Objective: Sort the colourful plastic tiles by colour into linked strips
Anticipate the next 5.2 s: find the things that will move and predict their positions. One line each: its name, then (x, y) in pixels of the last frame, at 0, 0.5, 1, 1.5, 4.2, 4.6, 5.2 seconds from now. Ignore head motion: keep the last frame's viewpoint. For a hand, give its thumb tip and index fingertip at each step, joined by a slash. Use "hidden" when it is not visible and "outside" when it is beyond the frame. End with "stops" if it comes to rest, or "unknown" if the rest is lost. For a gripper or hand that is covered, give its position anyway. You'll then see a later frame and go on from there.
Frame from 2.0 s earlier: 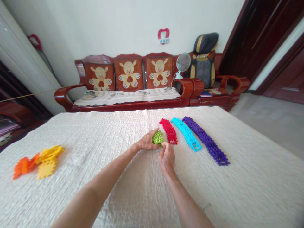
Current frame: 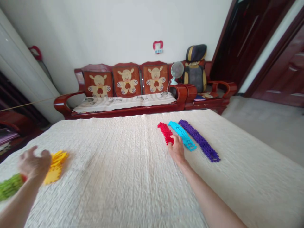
red plastic tiles: (166, 133) (167, 133) (166, 134) (166, 136) (62, 148) stops
left hand: (49, 150)/(43, 144) (160, 123)/(159, 120) (167, 125)/(166, 121) (170, 136)/(165, 126) (152, 130)/(152, 126) unknown
right hand: (171, 143)/(169, 138) (172, 142)/(172, 136) (172, 142)/(172, 135) (172, 141)/(172, 137) (186, 147)/(185, 139) (188, 148)/(185, 138) (188, 146)/(191, 136)

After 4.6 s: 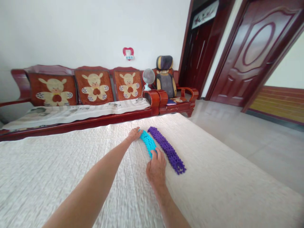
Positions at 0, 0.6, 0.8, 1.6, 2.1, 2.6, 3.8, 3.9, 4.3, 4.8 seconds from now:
light blue plastic tiles: (149, 142) (150, 146) (152, 149) (79, 174) outside outside outside stops
bunch of purple plastic tiles: (177, 163) (177, 163) (177, 163) (177, 163) (177, 163) (177, 163) (152, 151) (153, 151) (153, 152) (130, 160)
right hand: (153, 162)/(150, 150) (153, 159)/(155, 147) (151, 158)/(158, 145) (49, 197)/(53, 177) outside (66, 180)/(60, 173) (151, 155)/(153, 146) (151, 155)/(154, 145) (151, 156)/(153, 146) (120, 165)/(125, 155)

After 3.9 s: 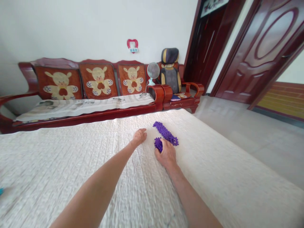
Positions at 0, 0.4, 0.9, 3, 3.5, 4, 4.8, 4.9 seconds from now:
bunch of purple plastic tiles: (158, 144) (158, 145) (133, 154) (1, 182) stops
bunch of purple plastic tiles: (160, 127) (160, 127) (160, 127) (160, 127) (160, 128) (161, 128) (30, 162) outside
right hand: (157, 148)/(160, 139) (157, 148)/(159, 139) (128, 156)/(132, 147) (154, 151)/(151, 150) (163, 145)/(160, 142) (162, 144)/(159, 141) (107, 170)/(104, 167) (100, 173)/(97, 170)

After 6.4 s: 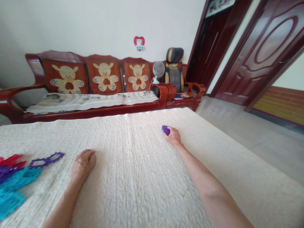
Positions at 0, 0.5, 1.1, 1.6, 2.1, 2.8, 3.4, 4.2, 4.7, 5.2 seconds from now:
green plastic tiles: outside outside outside outside outside outside outside (38, 176) (98, 154) (119, 161)
light blue plastic tiles: (17, 189) (17, 189) (17, 189) (17, 189) (17, 189) (17, 189) outside (43, 207) (102, 172) (132, 167)
bunch of purple plastic tiles: (166, 130) (124, 142) (128, 151) (111, 157) (90, 170) outside (8, 208) (60, 166) (108, 150) (136, 144)
left hand: (93, 155)/(95, 153) (112, 144)/(111, 140) (134, 154)/(129, 146) (114, 160)/(112, 152) (89, 169)/(85, 163) outside outside unknown
right hand: (165, 133)/(168, 128) (121, 148)/(124, 140) (154, 130)/(154, 129) (119, 150)/(119, 147) (97, 161)/(99, 155) outside/(9, 163) outside (47, 181)/(55, 162) (101, 156)/(103, 145) (128, 145)/(129, 141)

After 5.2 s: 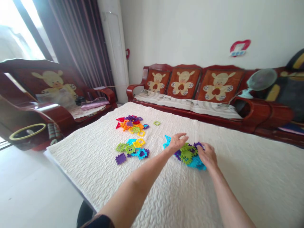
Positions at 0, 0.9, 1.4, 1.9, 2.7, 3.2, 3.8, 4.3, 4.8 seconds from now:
bunch of purple plastic tiles: (133, 119) (133, 119) (133, 119) (133, 119) (131, 118) (131, 119) (144, 123) (179, 133) (198, 153)
left hand: (187, 137)/(186, 134) (134, 141)/(136, 139) (150, 138)/(151, 138) (182, 133)/(183, 139) (113, 116)/(115, 116) (128, 116)/(129, 117) (144, 121)/(144, 121) (179, 132)/(180, 131) (161, 131)/(161, 128)
right hand: (199, 145)/(198, 143) (134, 158)/(137, 139) (149, 150)/(153, 138) (183, 143)/(188, 136) (137, 121)/(140, 118) (129, 121)/(130, 117) (143, 126)/(144, 122) (180, 136)/(181, 131) (176, 143)/(176, 133)

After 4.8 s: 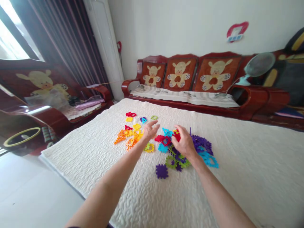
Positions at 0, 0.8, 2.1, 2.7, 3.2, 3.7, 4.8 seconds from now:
orange plastic tiles: (128, 138) (136, 136) (190, 137) (186, 141) stops
yellow plastic tiles: (137, 133) (139, 126) (142, 129) (142, 129) (142, 129) (142, 129) (142, 126)
left hand: (159, 125)/(158, 122) (134, 131)/(134, 127) (192, 133)/(190, 128) (141, 158)/(139, 147) (143, 151)/(145, 142) (156, 144)/(159, 137) (132, 114)/(128, 111)
right hand: (174, 137)/(173, 126) (136, 143)/(137, 129) (190, 141)/(193, 128) (160, 177)/(152, 167) (148, 152)/(145, 143) (160, 145)/(158, 136) (136, 131)/(143, 117)

